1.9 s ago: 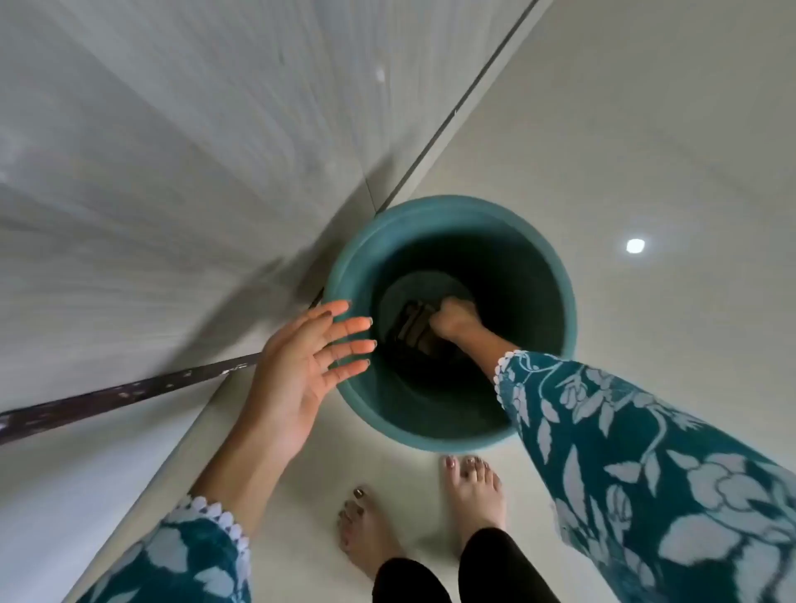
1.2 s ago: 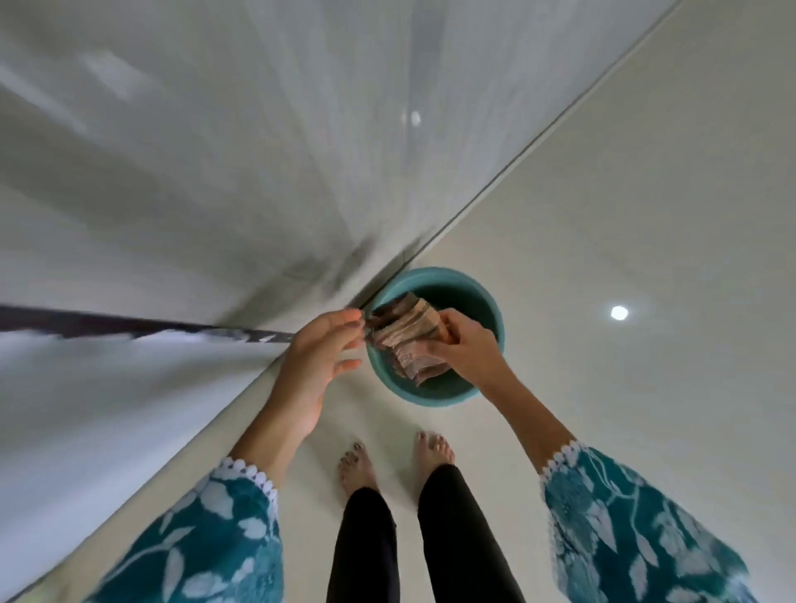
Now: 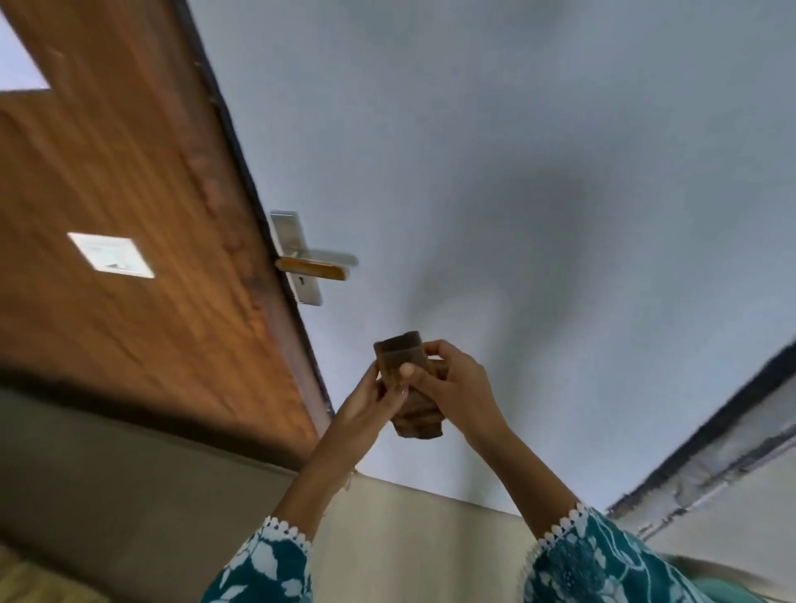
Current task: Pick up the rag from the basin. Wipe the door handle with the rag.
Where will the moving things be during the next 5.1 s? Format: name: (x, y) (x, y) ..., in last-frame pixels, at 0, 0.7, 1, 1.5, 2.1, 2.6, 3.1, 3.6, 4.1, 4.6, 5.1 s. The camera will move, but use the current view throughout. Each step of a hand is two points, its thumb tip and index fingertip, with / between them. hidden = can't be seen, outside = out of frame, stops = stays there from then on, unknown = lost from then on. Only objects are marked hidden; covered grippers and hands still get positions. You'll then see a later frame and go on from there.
brown plaid rag: (410, 385) (333, 331) (337, 254) (319, 254) (321, 258) (332, 262) (347, 268) (341, 299) (299, 300) (290, 299) (282, 298)
left hand: (413, 383)/(409, 354) (334, 318)/(332, 304) (233, 273)/(222, 251) (220, 224)/(201, 196) (223, 228)/(202, 195) (224, 228)/(198, 195) (224, 229)/(198, 196) (224, 230)/(197, 195) (228, 235)/(205, 201) stops
right hand: (402, 359)/(410, 350) (316, 313)/(313, 301) (326, 259)/(333, 236) (280, 261)/(276, 243) (289, 256)/(289, 244) (342, 277)/(332, 250) (345, 278)/(349, 260) (347, 289)/(358, 272) (314, 283)/(310, 274) unknown

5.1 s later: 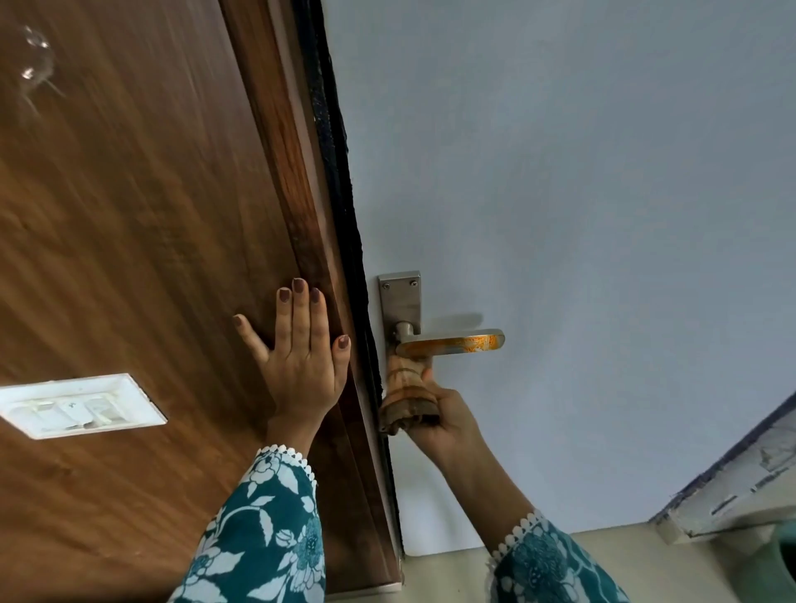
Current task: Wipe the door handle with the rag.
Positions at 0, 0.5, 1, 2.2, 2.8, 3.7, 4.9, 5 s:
brown plaid rag: (407, 394) (532, 359) (498, 345) (491, 351) (389, 367) (461, 437) (437, 326) (438, 324)
left hand: (341, 331)/(313, 285) (336, 331)/(308, 288) (340, 332)/(312, 291) (340, 333)/(315, 291) (340, 331)/(314, 288) (441, 436)/(441, 401) (328, 273)/(295, 226) (329, 278)/(296, 226)
right hand: (417, 372)/(401, 359) (530, 362)/(558, 328) (489, 359)/(514, 342) (483, 365)/(503, 351) (397, 381)/(396, 358) (468, 413)/(465, 398) (386, 366)/(392, 323) (385, 358)/(390, 322)

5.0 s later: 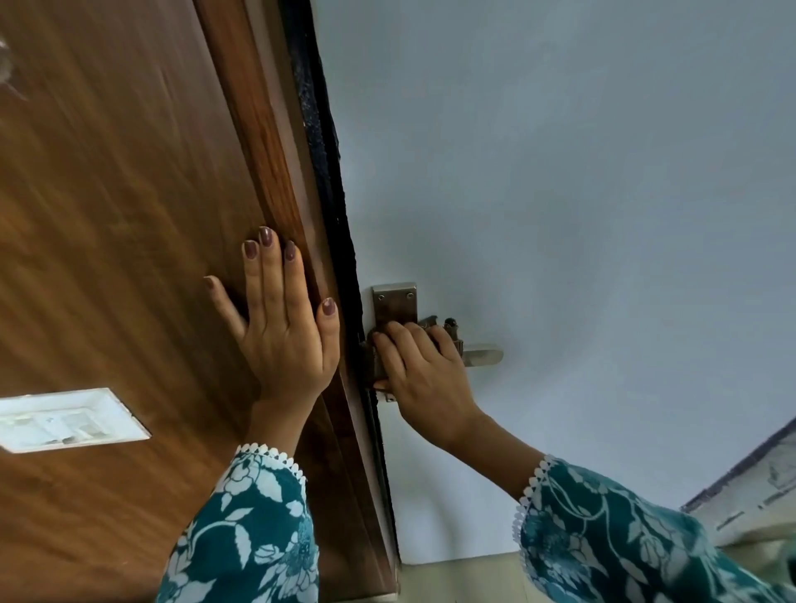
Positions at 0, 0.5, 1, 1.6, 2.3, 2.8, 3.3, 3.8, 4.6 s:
brown plaid rag: (435, 338) (474, 355) (428, 338) (482, 355) (418, 381) (422, 380) (476, 375) (407, 354) (482, 353)
right hand: (380, 373)/(386, 335) (476, 365)/(482, 329) (385, 369)/(381, 342) (480, 358)/(489, 334) (439, 368)/(422, 360) (438, 364)/(422, 358) (489, 361)/(483, 353) (393, 384)/(396, 337) (487, 365)/(481, 336)

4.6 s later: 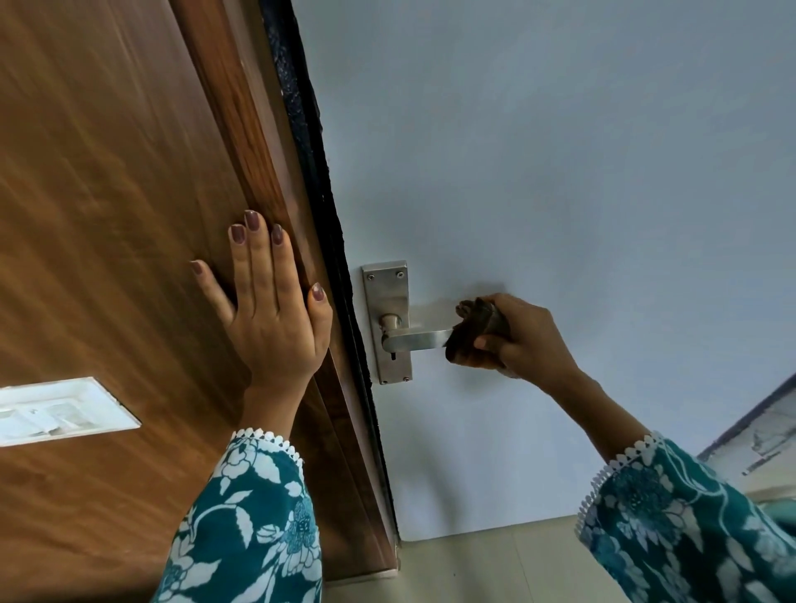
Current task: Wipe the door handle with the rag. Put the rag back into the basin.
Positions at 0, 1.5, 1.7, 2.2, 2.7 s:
brown plaid rag: (474, 331) (504, 453) (555, 460) outside outside
left hand: (303, 279)/(266, 227) (484, 427)/(490, 421) (539, 436)/(539, 432) outside outside
right hand: (479, 343)/(473, 314) (531, 438)/(513, 428) (576, 467)/(565, 456) outside outside

